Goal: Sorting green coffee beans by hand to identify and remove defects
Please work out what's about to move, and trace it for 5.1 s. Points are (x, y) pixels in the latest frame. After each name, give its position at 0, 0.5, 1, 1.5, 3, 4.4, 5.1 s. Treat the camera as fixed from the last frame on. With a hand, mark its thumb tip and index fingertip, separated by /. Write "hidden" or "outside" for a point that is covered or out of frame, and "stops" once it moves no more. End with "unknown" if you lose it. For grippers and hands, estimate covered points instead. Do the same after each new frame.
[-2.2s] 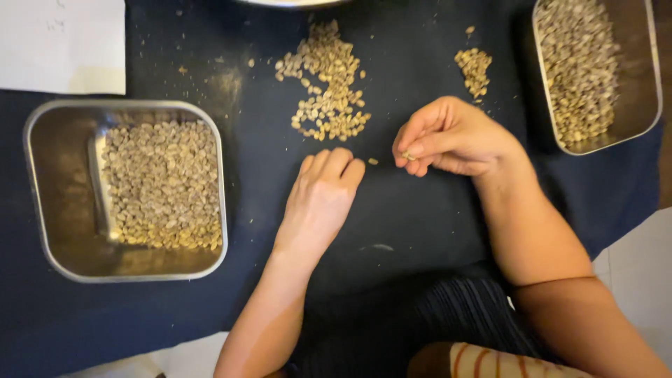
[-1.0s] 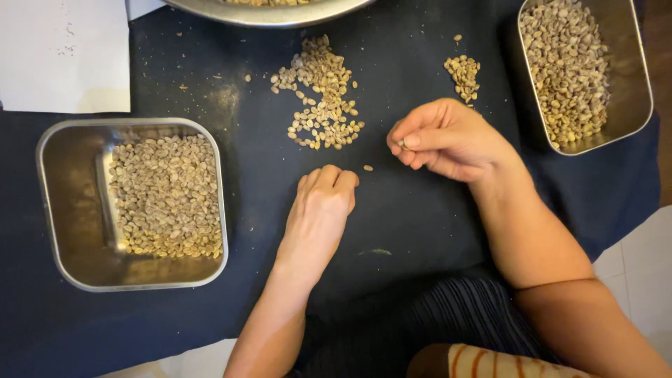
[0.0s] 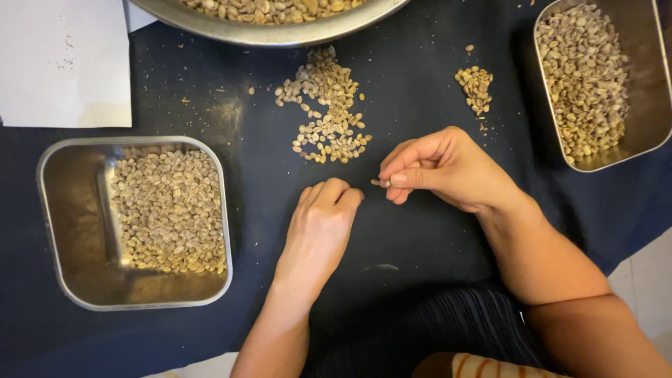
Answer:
green coffee bean: (384, 184) (383, 182) (376, 190) (376, 192) (369, 193) (399, 156) (371, 189)
left hand: (357, 203)/(358, 203) (372, 193)/(368, 181) (362, 193)/(368, 190) (361, 194)/(365, 194) (358, 193)/(363, 192) (361, 191)/(367, 189) (353, 222)/(356, 198)
right hand: (391, 183)/(385, 175) (390, 184)/(385, 166) (385, 190)/(379, 168) (388, 194)/(380, 162) (377, 195)/(371, 157) (402, 156)/(400, 126) (372, 190)/(361, 176)

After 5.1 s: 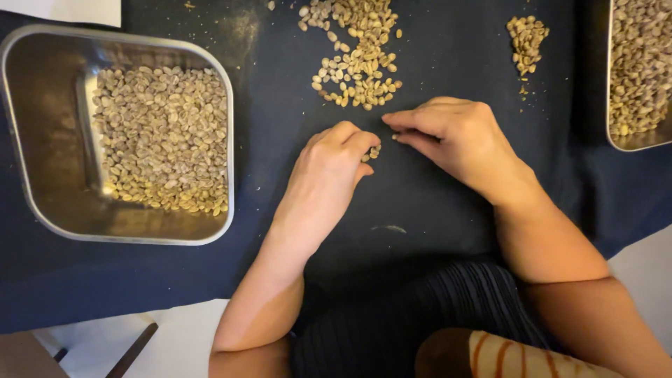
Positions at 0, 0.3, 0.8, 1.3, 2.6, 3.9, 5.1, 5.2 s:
green coffee bean: (395, 136) (393, 136) (400, 127) (407, 118) (404, 115) (409, 128) (255, 134) (235, 134)
left hand: (367, 174)/(375, 147) (372, 169)/(377, 147) (384, 152)/(375, 148) (364, 125)/(365, 121) (393, 146)/(393, 128) (403, 155)/(391, 144) (388, 158)/(373, 165) (364, 155)/(353, 158)
right hand: (395, 139)/(387, 120) (392, 140)/(380, 123) (392, 139)/(377, 122) (415, 123)/(400, 86) (414, 117)/(412, 65) (419, 125)/(409, 76) (266, 151)/(234, 85) (233, 174)/(183, 88)

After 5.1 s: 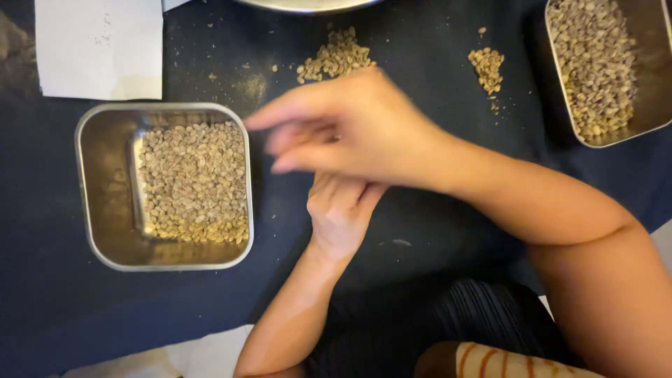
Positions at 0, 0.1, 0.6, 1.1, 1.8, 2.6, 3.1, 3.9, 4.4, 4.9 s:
green coffee bean: (267, 166) (251, 168) (251, 197) hidden hidden (318, 238) (332, 235) hidden hidden hidden
left hand: (381, 176)/(369, 183) (362, 177)/(353, 180) (209, 184)/(200, 186) (197, 212)/(192, 208) (257, 262)/(254, 256) (317, 237)/(319, 230) (330, 232)/(332, 227) (251, 227)/(249, 209) (345, 157)/(351, 127) (352, 182)/(364, 144)
right hand: (275, 174)/(249, 128) (251, 194)/(213, 134) (396, 183)/(369, 172) (385, 190)/(367, 184) (281, 198)/(274, 185) (328, 228)/(320, 232) (332, 225)/(336, 225) (342, 152)/(333, 146) (385, 171)/(376, 163) (379, 142)/(358, 136)

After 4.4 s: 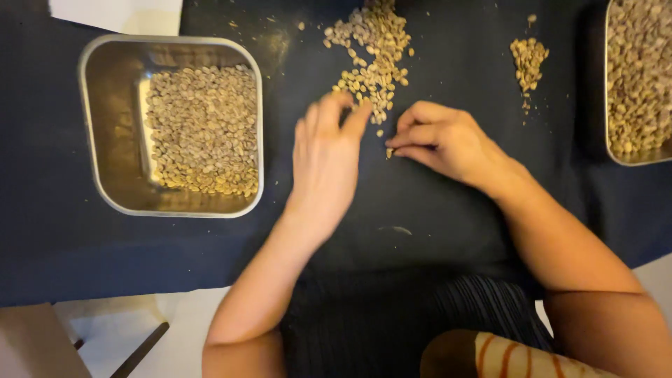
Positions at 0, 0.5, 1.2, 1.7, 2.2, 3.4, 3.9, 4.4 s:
small bunch of green coffee beans: hidden (375, 133) (378, 151) (371, 145) hidden (380, 161) (377, 154) (377, 154)
left hand: (356, 133)/(368, 102) (359, 161)/(379, 122) (363, 163)/(363, 124) (346, 160)/(360, 129) (345, 141)/(356, 118) (363, 162)/(371, 149) (329, 118)/(349, 87) (323, 108)/(337, 76)
right hand: (395, 155)/(387, 145) (394, 124)/(373, 113) (393, 162)/(390, 148) (368, 164)/(389, 155) (363, 174)/(376, 173) (394, 141)/(393, 143) (389, 122)/(370, 123) (402, 79)/(391, 70)

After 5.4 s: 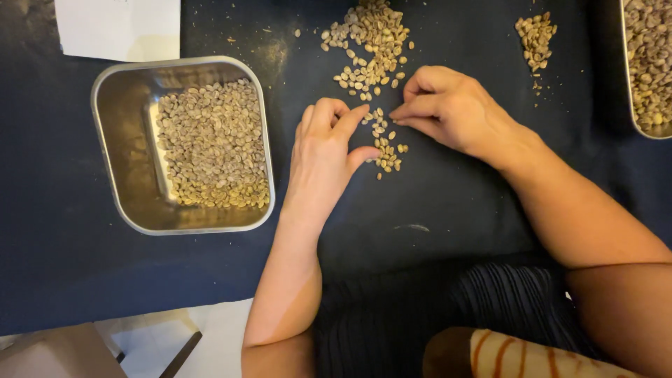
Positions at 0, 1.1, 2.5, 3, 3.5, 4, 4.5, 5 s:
left hand: (377, 156)/(365, 106) (372, 138)/(374, 125) (365, 152)/(391, 138) (331, 103)/(348, 66) (363, 138)/(370, 124) (352, 112)/(369, 85) (345, 128)/(359, 101) (365, 142)/(370, 124)
right hand: (398, 123)/(390, 116) (404, 99)/(389, 92) (368, 82)/(395, 82) (401, 87)/(376, 81) (414, 114)/(397, 110) (412, 130)/(397, 126) (404, 112)/(386, 95) (398, 135)/(393, 127)

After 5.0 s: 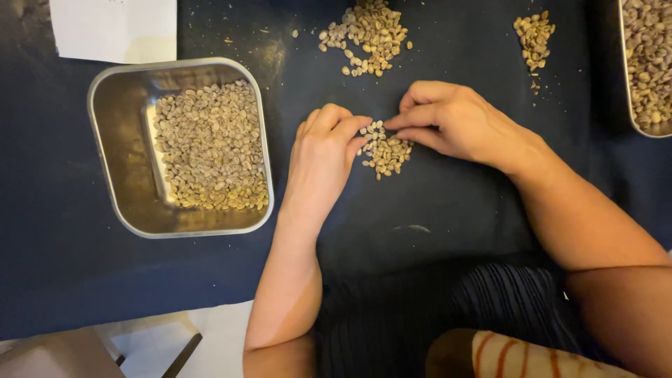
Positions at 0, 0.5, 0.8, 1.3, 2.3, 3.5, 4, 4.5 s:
left hand: (363, 144)/(367, 126) (365, 124)/(358, 126) (355, 116)/(359, 108) (371, 123)/(367, 122) (367, 119)/(361, 118) (365, 153)/(363, 137) (360, 132)/(359, 132) (364, 139)/(363, 133)
right hand: (395, 136)/(391, 129) (385, 127)/(385, 123) (398, 117)/(381, 111) (391, 131)/(385, 119) (395, 110)/(385, 106) (396, 140)/(391, 133) (398, 126)/(394, 125) (398, 132)/(394, 130)

